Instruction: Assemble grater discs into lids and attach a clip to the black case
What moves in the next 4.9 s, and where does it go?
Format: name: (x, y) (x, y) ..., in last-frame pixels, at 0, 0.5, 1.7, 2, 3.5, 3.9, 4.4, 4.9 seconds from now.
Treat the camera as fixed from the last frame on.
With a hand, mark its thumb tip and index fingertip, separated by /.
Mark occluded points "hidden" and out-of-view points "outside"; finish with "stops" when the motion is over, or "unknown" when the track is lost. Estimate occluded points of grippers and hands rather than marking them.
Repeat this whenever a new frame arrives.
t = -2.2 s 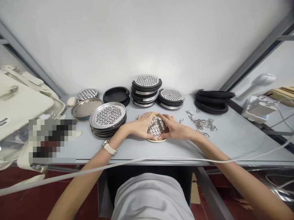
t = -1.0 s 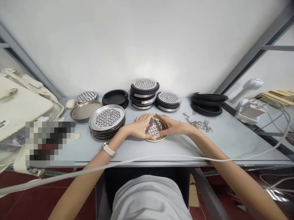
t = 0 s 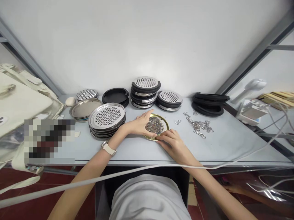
left hand: (158, 138)/(155, 109) (157, 137)/(155, 109) (158, 136)/(156, 116) (158, 136)/(156, 116) unknown
right hand: (159, 141)/(156, 139) (159, 139)/(157, 140) (168, 121)/(169, 119) (165, 125)/(168, 125) (163, 128)/(167, 124) (162, 125)/(169, 123) (163, 127)/(170, 123) (165, 128)/(170, 125)

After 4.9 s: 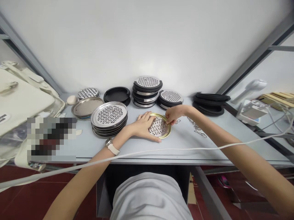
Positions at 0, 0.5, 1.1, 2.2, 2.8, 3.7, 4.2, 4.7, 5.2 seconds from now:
right hand: (166, 127)/(172, 123) (166, 127)/(171, 124) (165, 126)/(169, 125) (165, 121)/(166, 120) (161, 136)/(160, 139) (161, 136)/(159, 138) (162, 135)/(162, 135) (160, 136)/(159, 131) (164, 113)/(166, 116)

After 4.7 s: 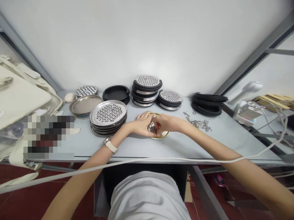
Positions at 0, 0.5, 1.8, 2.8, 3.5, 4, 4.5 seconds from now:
gold-rimmed metal lid with grater insert: (155, 126) (157, 127) (160, 131) (160, 131) (160, 131) hidden hidden
silver perforated metal disc: (108, 113) (108, 113) (110, 113) (122, 100) (153, 127) (153, 128) (152, 130)
left hand: (159, 138)/(159, 117) (158, 137)/(157, 115) (123, 118)/(121, 114) (107, 106)/(108, 105) (144, 132)/(139, 128) (138, 135)/(139, 133) (136, 139)/(138, 129)
right hand: (160, 135)/(158, 130) (163, 113)/(166, 115) (177, 106)/(173, 106) (167, 122)/(166, 123) (167, 121)/(165, 120) (166, 122)/(163, 121) (165, 123)/(162, 122)

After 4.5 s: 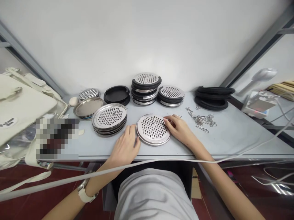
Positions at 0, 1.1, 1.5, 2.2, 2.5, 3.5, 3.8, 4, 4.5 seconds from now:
round black plastic case: (117, 94) (117, 94) (117, 94) (117, 94) (117, 94) (116, 88) (120, 76) (157, 99) (171, 107)
left hand: (136, 138)/(138, 128) (148, 146)/(147, 126) (148, 145)/(147, 126) (149, 144)/(148, 124) (149, 143)/(145, 123) (147, 140)/(145, 122) (144, 138)/(141, 120) (144, 134)/(137, 119) (150, 129)/(138, 117)
right hand: (165, 120)/(162, 120) (165, 121)/(163, 120) (166, 120)/(163, 119) (174, 109)/(166, 108) (162, 96)/(153, 95) (121, 80)/(118, 79) (136, 67)/(136, 66) (173, 94)/(172, 90) (185, 105)/(185, 100)

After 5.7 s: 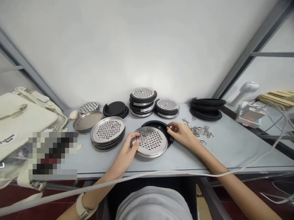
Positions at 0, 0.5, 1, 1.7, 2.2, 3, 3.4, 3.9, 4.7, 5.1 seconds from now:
round black plastic case: (157, 131) (156, 132) (156, 132) (154, 134) (153, 135) (151, 136) stops
left hand: (139, 140)/(140, 135) (149, 165)/(146, 140) (147, 155)/(146, 135) (146, 152)/(144, 133) (146, 153)/(145, 134) (148, 157)/(156, 149) (149, 158)/(155, 150) (148, 157)/(155, 151) (148, 158)/(155, 149) (146, 157)/(148, 141)
right hand: (168, 128)/(167, 128) (166, 128)/(165, 130) (167, 128)/(164, 130) (165, 130)/(164, 134) (166, 128)/(170, 137) (161, 129)/(155, 128) (161, 130)/(155, 129) (191, 120)/(188, 119) (177, 118)/(175, 123) (161, 125)/(165, 132)

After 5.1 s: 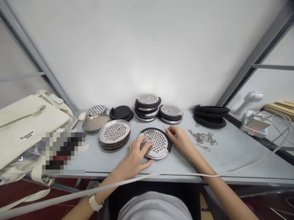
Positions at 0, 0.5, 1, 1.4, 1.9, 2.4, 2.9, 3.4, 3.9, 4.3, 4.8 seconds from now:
silver perforated metal disc: (154, 143) (153, 142) (149, 142) (151, 147) (152, 155) (149, 152) (158, 158) hidden hidden hidden hidden
round black plastic case: (156, 140) (155, 139) (152, 141) (152, 147) (152, 144) (149, 140) (156, 144) stops
small metal wire clip: (177, 131) (176, 136) (175, 141) (176, 141) (176, 141) (177, 142) (177, 142) (161, 153) (156, 149) (154, 152) (165, 147)
left hand: (151, 160)/(153, 144) (152, 162)/(150, 141) (141, 151)/(148, 139) (147, 142)/(147, 140) (144, 141)/(147, 140) (144, 147)/(145, 142) (158, 165)/(162, 166) (163, 161)/(160, 159) (153, 151)/(153, 155) (153, 150)/(151, 155) (150, 150)/(151, 155)
right hand: (166, 130)/(169, 136) (167, 133)/(168, 139) (174, 130)/(168, 134) (177, 131)/(181, 139) (172, 138)/(178, 142) (171, 135)/(180, 141) (174, 133)/(179, 136) (157, 143)/(162, 145) (158, 145)/(160, 148) (156, 150)/(155, 153) (166, 142)/(168, 144)

